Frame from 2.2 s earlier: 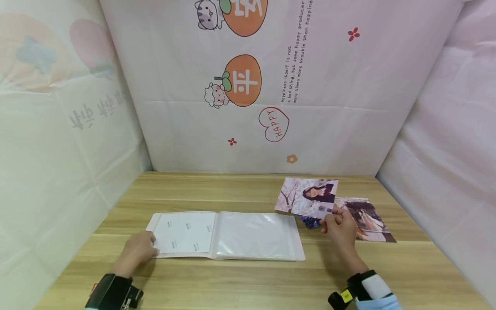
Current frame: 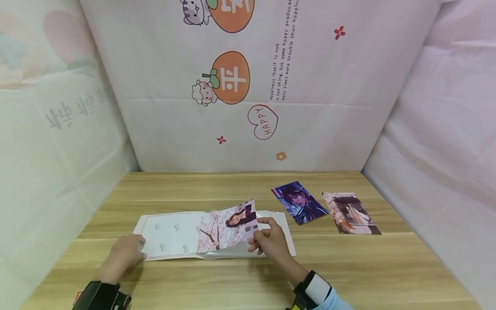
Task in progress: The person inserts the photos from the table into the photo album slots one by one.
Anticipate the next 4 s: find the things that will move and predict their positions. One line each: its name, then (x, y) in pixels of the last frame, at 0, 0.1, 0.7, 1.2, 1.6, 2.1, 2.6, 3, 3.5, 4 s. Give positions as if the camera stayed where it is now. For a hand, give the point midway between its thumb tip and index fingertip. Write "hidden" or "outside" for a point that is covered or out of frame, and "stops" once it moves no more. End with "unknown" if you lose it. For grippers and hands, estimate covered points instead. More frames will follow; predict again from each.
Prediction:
pink cherry blossom portrait photo: (228, 227) (228, 227) (226, 226) (228, 222) (227, 222) (225, 226) (225, 228) (225, 228) (217, 230) (206, 232)
right hand: (261, 227) (261, 227) (259, 225) (260, 223) (258, 224) (255, 225) (256, 226) (256, 226) (250, 230) (240, 234)

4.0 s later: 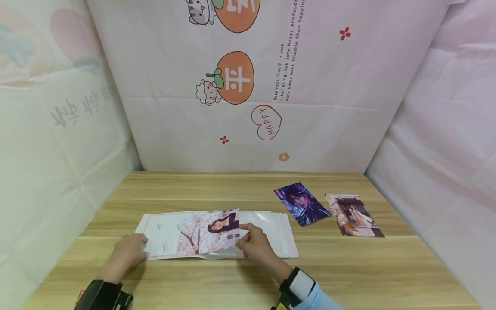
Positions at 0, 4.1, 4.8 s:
pink cherry blossom portrait photo: (209, 232) (174, 233) (174, 233)
right hand: (243, 235) (236, 230) (296, 208)

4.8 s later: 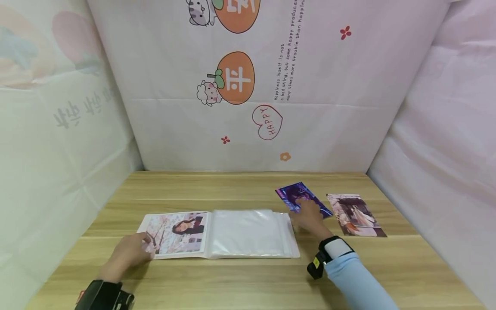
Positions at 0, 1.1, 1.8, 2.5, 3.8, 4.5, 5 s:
purple neon portrait photo: (303, 201) (305, 203) (302, 202) (308, 200) (263, 207) (237, 235) (233, 235)
left hand: (155, 250) (155, 250) (155, 250) (154, 249) (210, 226) (217, 215) (214, 217)
right hand: (298, 208) (329, 210) (328, 211) (333, 210) (287, 223) (264, 249) (265, 244)

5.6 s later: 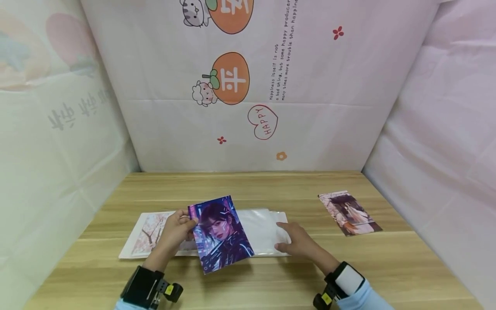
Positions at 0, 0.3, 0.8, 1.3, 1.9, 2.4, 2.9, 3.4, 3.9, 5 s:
purple neon portrait photo: (220, 233) (219, 234) (215, 228) (180, 217) (175, 216) (178, 215) (181, 220) (186, 224) (192, 225) (206, 228)
left hand: (201, 218) (200, 219) (193, 217) (159, 216) (156, 218) (161, 220) (162, 223) (161, 224) (168, 224) (184, 227)

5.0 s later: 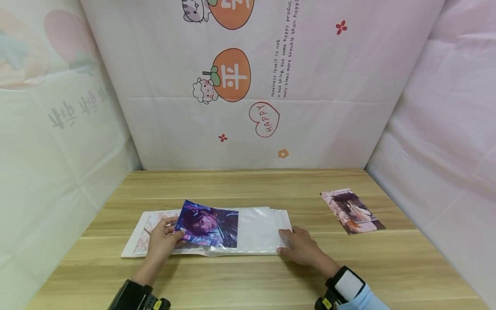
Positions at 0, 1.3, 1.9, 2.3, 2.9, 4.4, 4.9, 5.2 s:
purple neon portrait photo: (207, 226) (227, 228) (235, 228) (241, 228) (243, 227) (237, 235) (236, 223) (220, 212)
left hand: (185, 226) (202, 228) (209, 231) (213, 232) (215, 232) (222, 249) (218, 244) (215, 232)

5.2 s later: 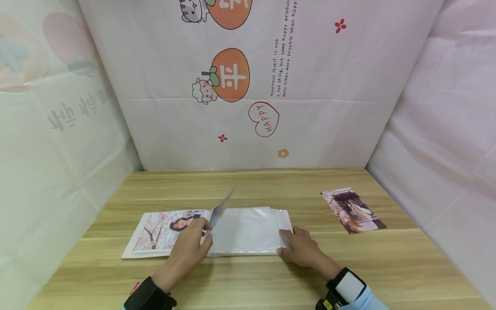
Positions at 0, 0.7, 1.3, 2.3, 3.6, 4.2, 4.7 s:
purple neon portrait photo: (220, 213) (186, 209) (176, 218) (176, 232) stops
left hand: (215, 233) (181, 209) (155, 213) (153, 244) (171, 234) (236, 243) (235, 251)

